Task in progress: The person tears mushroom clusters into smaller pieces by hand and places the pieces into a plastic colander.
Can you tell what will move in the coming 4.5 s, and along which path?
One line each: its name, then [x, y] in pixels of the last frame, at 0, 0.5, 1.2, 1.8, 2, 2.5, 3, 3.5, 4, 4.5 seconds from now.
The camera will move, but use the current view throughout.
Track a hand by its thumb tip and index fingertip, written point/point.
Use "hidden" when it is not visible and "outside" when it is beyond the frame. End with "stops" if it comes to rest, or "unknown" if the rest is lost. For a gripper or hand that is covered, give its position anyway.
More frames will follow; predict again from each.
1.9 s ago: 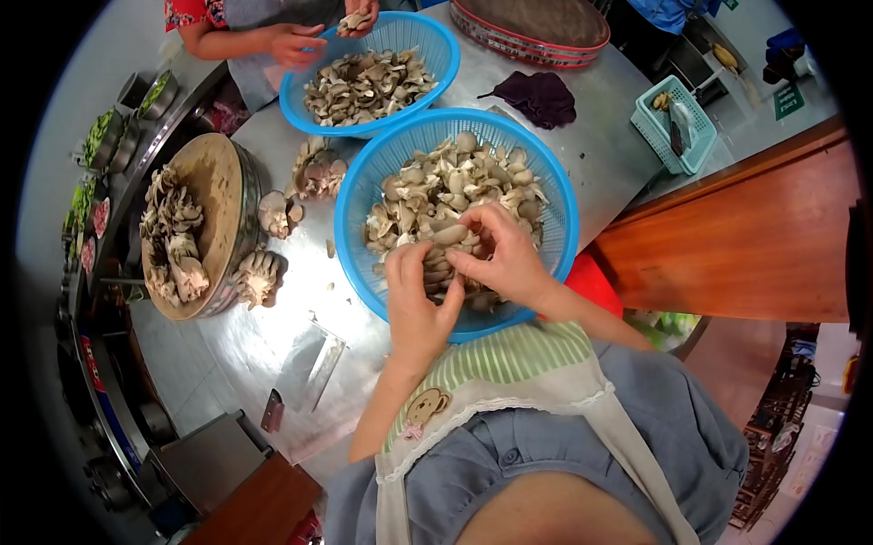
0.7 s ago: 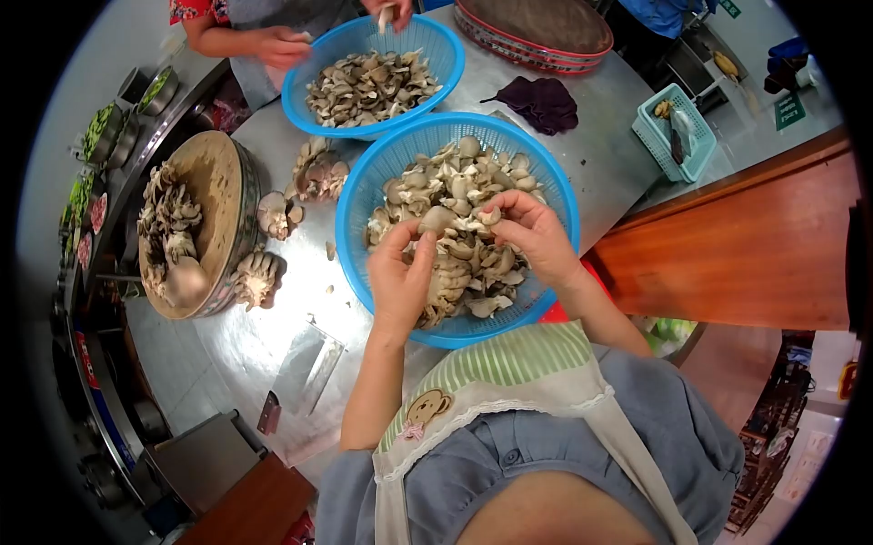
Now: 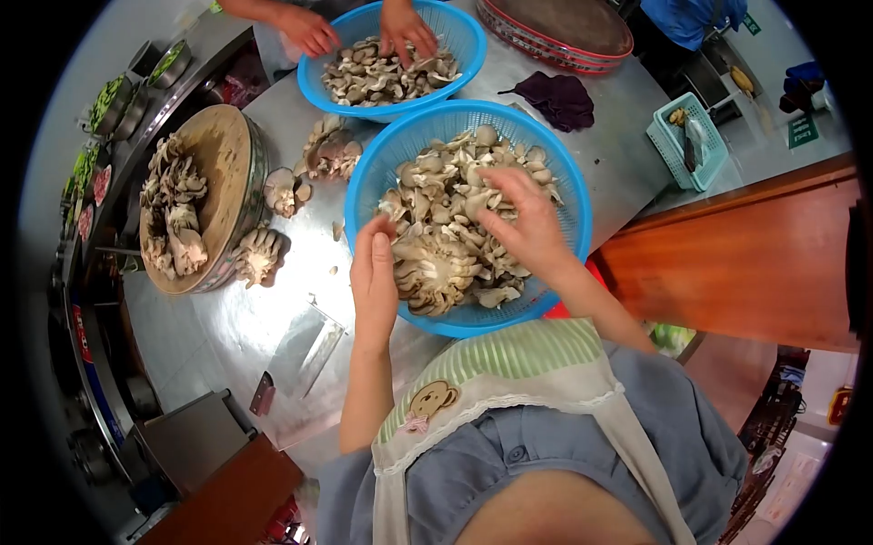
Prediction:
oyster mushroom cluster: [434, 270] [428, 289] [441, 296] [447, 296] [445, 293] [439, 292] [454, 288] [449, 288] [451, 278] [447, 280]
left hand: [380, 233]/[389, 219] [435, 291]/[411, 239] [450, 311]/[429, 274] [436, 271]/[429, 271] [421, 268]/[419, 266] [329, 317]/[319, 307] [464, 316]/[431, 253] [460, 315]/[422, 250] stops
right hand: [485, 201]/[491, 170] [448, 249]/[451, 238] [460, 278]/[456, 258] [463, 281]/[458, 261] [459, 275]/[456, 258] [456, 274]/[452, 257] [467, 277]/[460, 261] [462, 268]/[459, 262] [477, 270]/[471, 247] [470, 284]/[463, 265]

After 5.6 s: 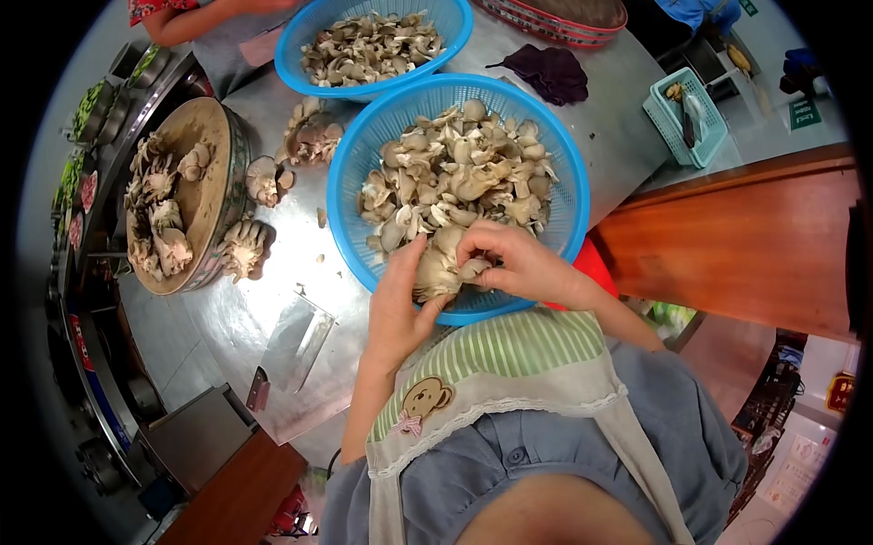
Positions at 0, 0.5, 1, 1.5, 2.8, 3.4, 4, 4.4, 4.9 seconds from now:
oyster mushroom piece: hidden hidden hidden [492, 226] [482, 230] [469, 217] [463, 203] hidden hidden
left hand: [448, 297]/[423, 236] [440, 292]/[423, 239] [436, 295]/[430, 249] [429, 290]/[416, 249] [432, 226]/[429, 200] [456, 230]/[447, 205] [462, 216]/[453, 196] [417, 207]/[402, 174] [426, 292]/[408, 239]
right hand: [473, 283]/[465, 265] [483, 249]/[468, 216] [457, 251]/[455, 234] [489, 234]/[481, 203] [509, 220]/[503, 204] [487, 215]/[481, 189] [478, 208]/[476, 180] [495, 194]/[497, 171] [458, 246]/[465, 224]

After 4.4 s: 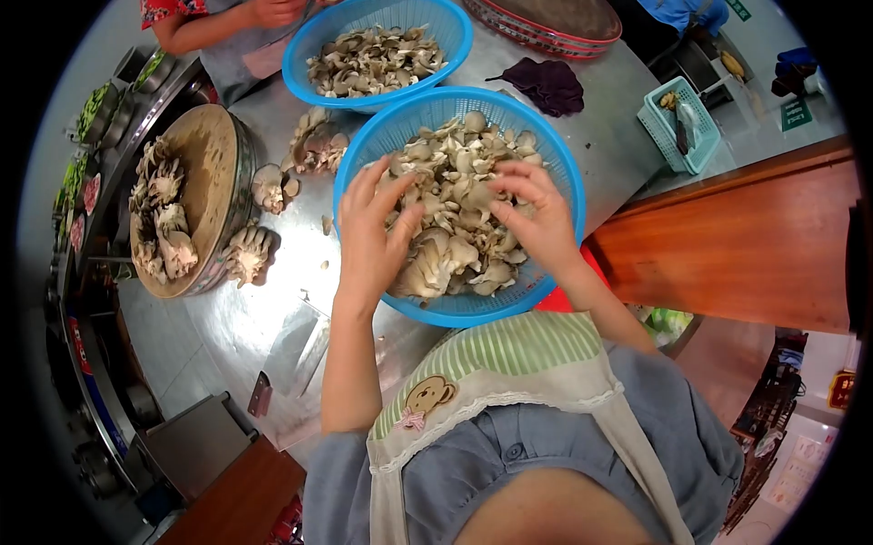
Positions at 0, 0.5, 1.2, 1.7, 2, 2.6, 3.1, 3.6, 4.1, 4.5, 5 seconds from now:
oyster mushroom cluster: [436, 263] [432, 261] [424, 249] [437, 269] [437, 269] [419, 275] [425, 283] [423, 256] [434, 249] [424, 251] [447, 258]
oyster mushroom piece: hidden hidden [472, 235] [474, 254] [494, 228] hidden hidden hidden hidden hidden hidden
oyster mushroom piece: hidden hidden hidden hidden hidden hidden hidden hidden [440, 228] [460, 196] [495, 182]
left hand: [423, 212]/[408, 180] [430, 294]/[413, 242] [434, 280]/[408, 234] [458, 273]/[446, 236] [428, 240]/[426, 221] [422, 291]/[406, 253] [439, 305]/[422, 255] [430, 289]/[402, 233] [437, 276]/[415, 221] [439, 259]/[413, 210] [444, 215]/[446, 190]
right hand: [496, 199]/[498, 178] [461, 249]/[467, 229] [487, 238]/[488, 222] [482, 244]/[476, 237] [499, 228]/[496, 221] [426, 264]/[427, 252] [437, 275]/[432, 255] [467, 291]/[453, 243] [457, 252]/[459, 234] [475, 209]/[461, 212] [498, 192]/[486, 191]

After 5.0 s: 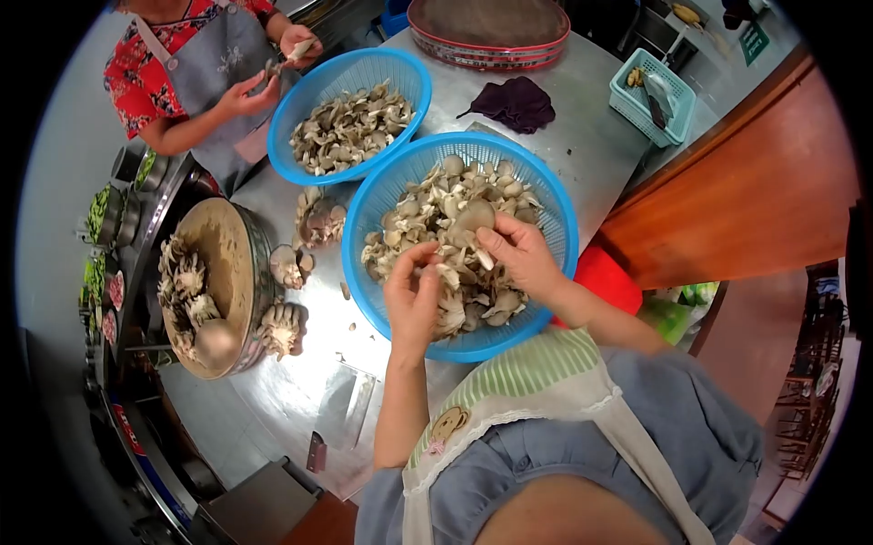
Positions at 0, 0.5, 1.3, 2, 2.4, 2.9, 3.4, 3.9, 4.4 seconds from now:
oyster mushroom piece: [475, 225] [461, 252] hidden hidden hidden hidden hidden hidden hidden
left hand: [437, 266]/[434, 244] [458, 256]/[451, 246] [443, 318]/[409, 272] [450, 317]/[412, 278] [446, 292]/[440, 284] [417, 307]/[399, 286] [443, 339]/[417, 296] [431, 329]/[416, 288] [453, 312]/[430, 279]
right hand: [479, 234]/[470, 235] [461, 257]/[456, 245] [433, 282]/[422, 263] [468, 279]/[463, 269] [459, 276]/[456, 268] [450, 290]/[460, 283] [467, 279]/[461, 263] [453, 292]/[451, 280] [465, 321]/[452, 285]

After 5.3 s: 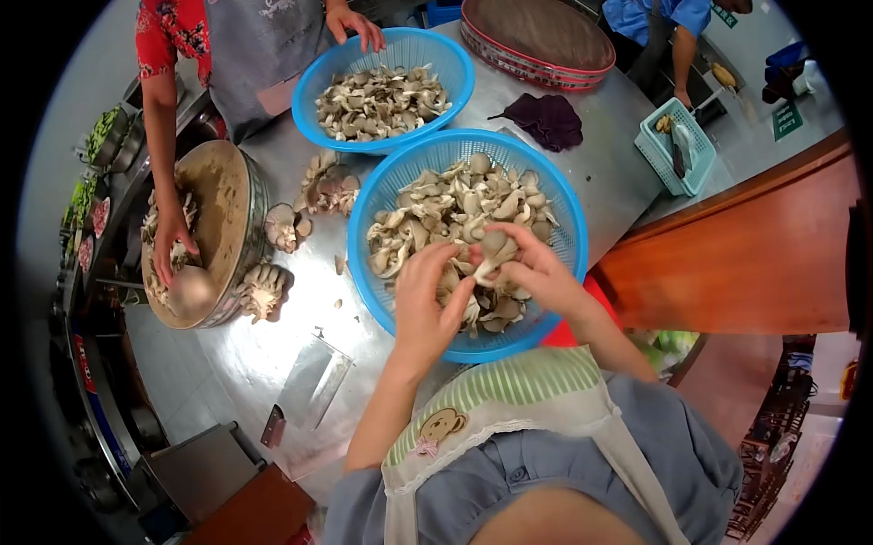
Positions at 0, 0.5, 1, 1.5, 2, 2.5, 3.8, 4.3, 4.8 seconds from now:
left hand: [472, 283]/[456, 252] [419, 247]/[410, 228] [434, 307]/[424, 283] [468, 298]/[448, 269] [462, 295]/[444, 274] [459, 297]/[444, 271] [464, 313]/[457, 275] [448, 306]/[439, 268] [447, 313]/[443, 269]
right hand: [503, 267]/[486, 227] [507, 239]/[507, 215] [468, 310]/[464, 282] [483, 303]/[480, 278] [514, 266]/[508, 231] [487, 301]/[481, 284] [477, 311]/[480, 282] [509, 265]/[506, 246] [469, 296]/[470, 279]

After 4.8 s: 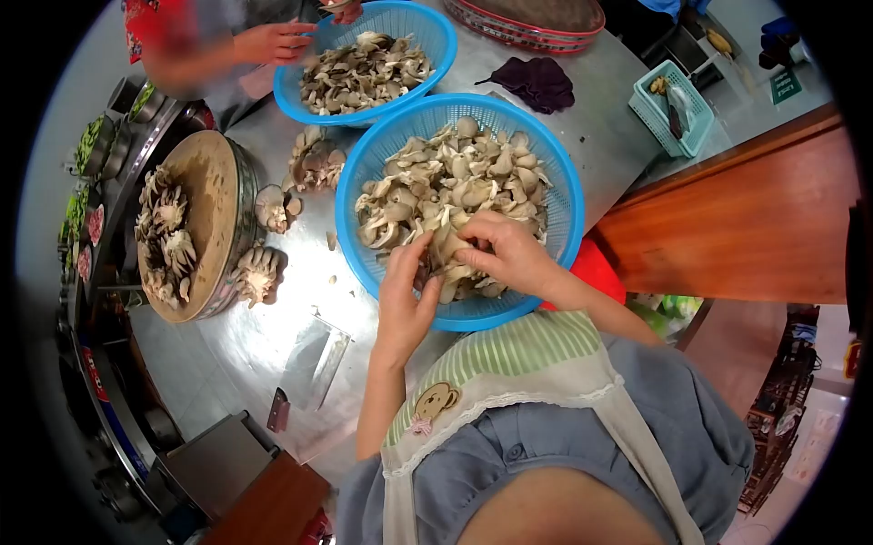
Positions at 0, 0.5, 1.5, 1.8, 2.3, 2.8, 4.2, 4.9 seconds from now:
oyster mushroom cluster: [447, 262] [445, 273] [445, 273] [439, 268] [449, 285] [444, 282] [472, 293] [445, 276]
oyster mushroom piece: hidden hidden hidden hidden hidden [450, 222] [452, 254] hidden
left hand: [438, 280]/[431, 235] [445, 248]/[426, 214] [381, 241]/[369, 211] [428, 271]/[422, 246] [437, 288]/[429, 253] [436, 279]/[419, 251] [459, 267]/[440, 243] [412, 266]/[405, 241]
right hand: [460, 261]/[460, 243] [464, 247]/[448, 261] [482, 219]/[488, 182] [463, 281]/[450, 256] [463, 267]/[457, 260] [457, 241]/[450, 239] [463, 257]/[447, 253] [460, 292]/[450, 258]

